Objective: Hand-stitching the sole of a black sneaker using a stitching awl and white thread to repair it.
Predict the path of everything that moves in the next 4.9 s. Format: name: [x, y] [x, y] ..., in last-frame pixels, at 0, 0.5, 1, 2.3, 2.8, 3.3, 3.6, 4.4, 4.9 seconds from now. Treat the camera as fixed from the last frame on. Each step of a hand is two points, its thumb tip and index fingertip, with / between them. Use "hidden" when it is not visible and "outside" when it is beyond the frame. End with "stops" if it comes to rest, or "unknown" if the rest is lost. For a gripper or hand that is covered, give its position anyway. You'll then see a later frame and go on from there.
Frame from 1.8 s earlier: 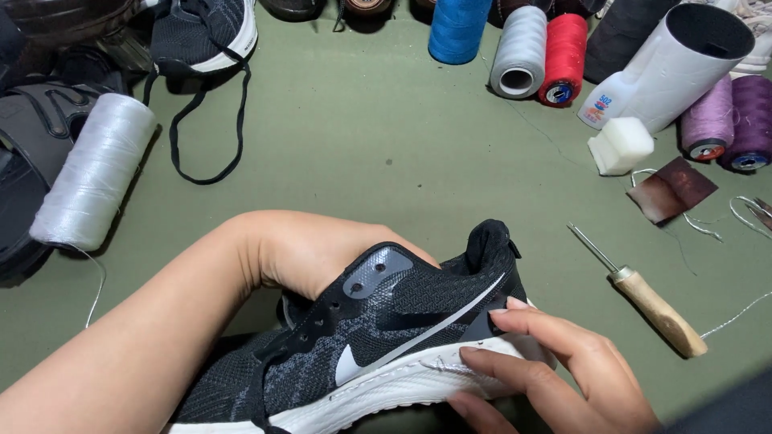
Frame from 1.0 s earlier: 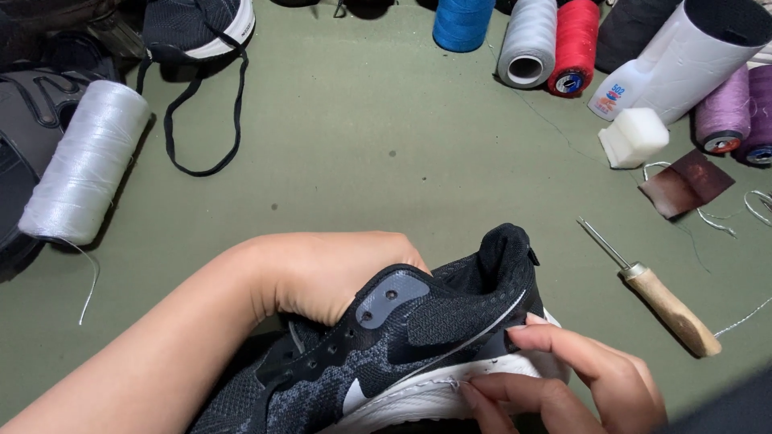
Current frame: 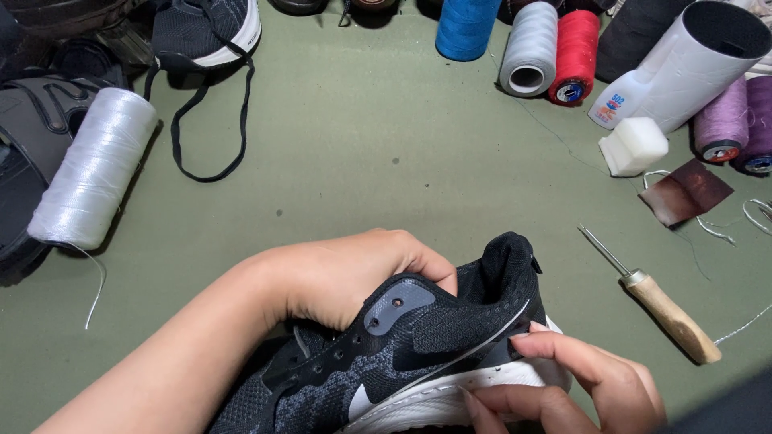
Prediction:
black sneaker with white sole: [388, 365] [390, 367] [395, 364] [379, 362] [410, 351] [408, 253] [427, 233] [512, 266] [457, 291]
left hand: [416, 331]/[423, 328] [413, 329]/[419, 321] [414, 327]/[422, 318] [204, 349]/[251, 354] [274, 423]/[284, 365] [347, 331]/[319, 272] [403, 264]/[385, 230] [454, 324]/[418, 235] [422, 371]/[380, 228]
right hand: [477, 388]/[476, 401] [477, 396]/[479, 402] [486, 392]/[492, 380] [483, 377]/[492, 394] [510, 359]/[516, 367] [529, 282]/[540, 238] [475, 247]/[492, 199] [533, 294]/[538, 256] [501, 339]/[505, 332]

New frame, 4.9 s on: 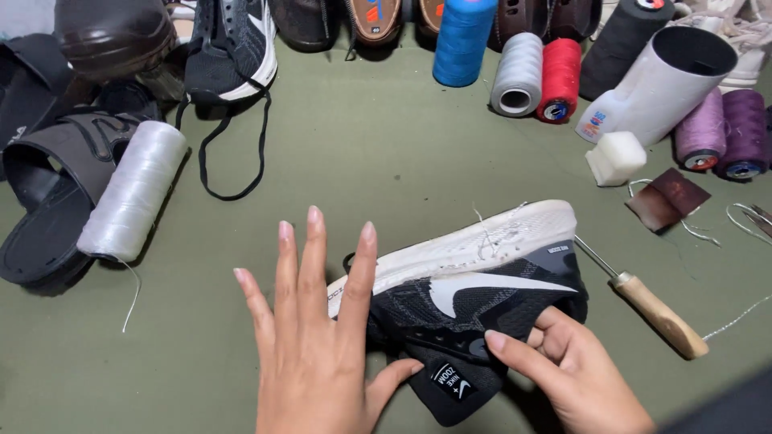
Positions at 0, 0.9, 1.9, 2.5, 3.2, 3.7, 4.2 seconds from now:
black sneaker with white sole: [452, 295] [477, 297] [481, 301] [492, 297] [493, 303] stops
left hand: [420, 366]/[375, 233] [493, 256]/[482, 249] [475, 259]/[473, 275] [479, 261]/[480, 278] [483, 276]/[486, 290] stops
right hand: [493, 339]/[498, 333] [571, 305]/[569, 294] [492, 260]/[493, 255] [493, 266]/[493, 260] [526, 272]/[530, 243] [507, 283]/[516, 281] [527, 274]/[529, 272]

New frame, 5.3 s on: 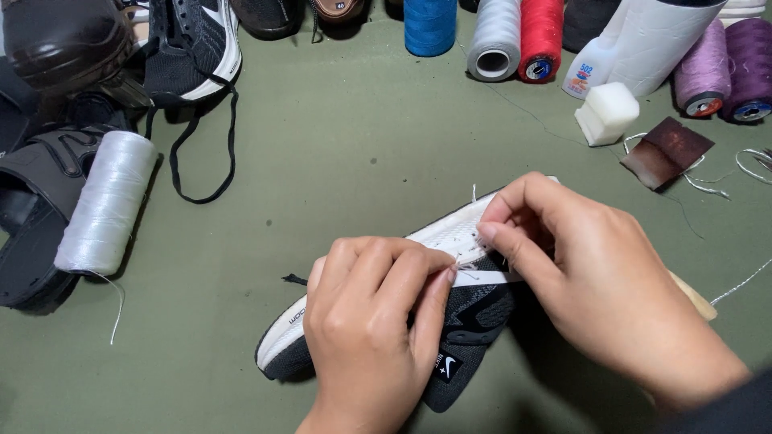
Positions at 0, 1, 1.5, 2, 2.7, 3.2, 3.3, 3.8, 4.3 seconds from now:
black sneaker with white sole: [449, 295] [423, 282] [413, 289] [416, 291] [417, 286] [415, 282] [415, 284] [418, 291] [405, 282]
left hand: [443, 256]/[445, 271] [472, 221]/[471, 231] [460, 220]/[466, 226] [464, 220]/[466, 225] [443, 201]/[449, 207] [447, 193]/[446, 205] [447, 197]/[447, 206] [457, 198]/[455, 206] [502, 261]/[460, 210]
right hand: [491, 228]/[493, 239] [511, 208]/[507, 196] [476, 233]/[470, 225] [474, 227]/[467, 219] [468, 211]/[464, 221] [478, 197]/[480, 205] [476, 198]/[477, 205] [483, 195]/[489, 167] [503, 190]/[508, 160]

